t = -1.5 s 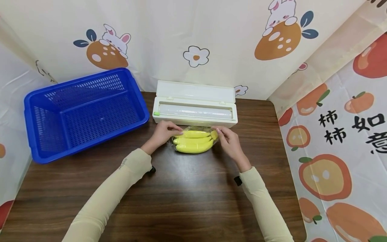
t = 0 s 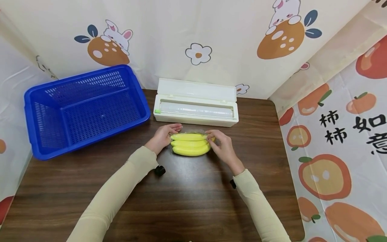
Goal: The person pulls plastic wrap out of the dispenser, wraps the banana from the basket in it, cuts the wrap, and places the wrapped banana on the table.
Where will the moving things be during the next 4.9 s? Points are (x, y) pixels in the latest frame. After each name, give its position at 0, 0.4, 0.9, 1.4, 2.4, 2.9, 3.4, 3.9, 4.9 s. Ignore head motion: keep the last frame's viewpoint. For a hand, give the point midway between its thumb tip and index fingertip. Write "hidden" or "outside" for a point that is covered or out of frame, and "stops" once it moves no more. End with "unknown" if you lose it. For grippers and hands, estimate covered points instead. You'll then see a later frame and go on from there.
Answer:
clear plastic wrap sheet: (192, 138) (194, 139) (195, 139) (197, 141) (198, 142) stops
left hand: (178, 128) (185, 130) (192, 138) (193, 141) (200, 139) stops
right hand: (207, 140) (207, 140) (208, 140) (206, 141) (204, 135) (211, 136) (210, 139) (216, 141) (211, 132)

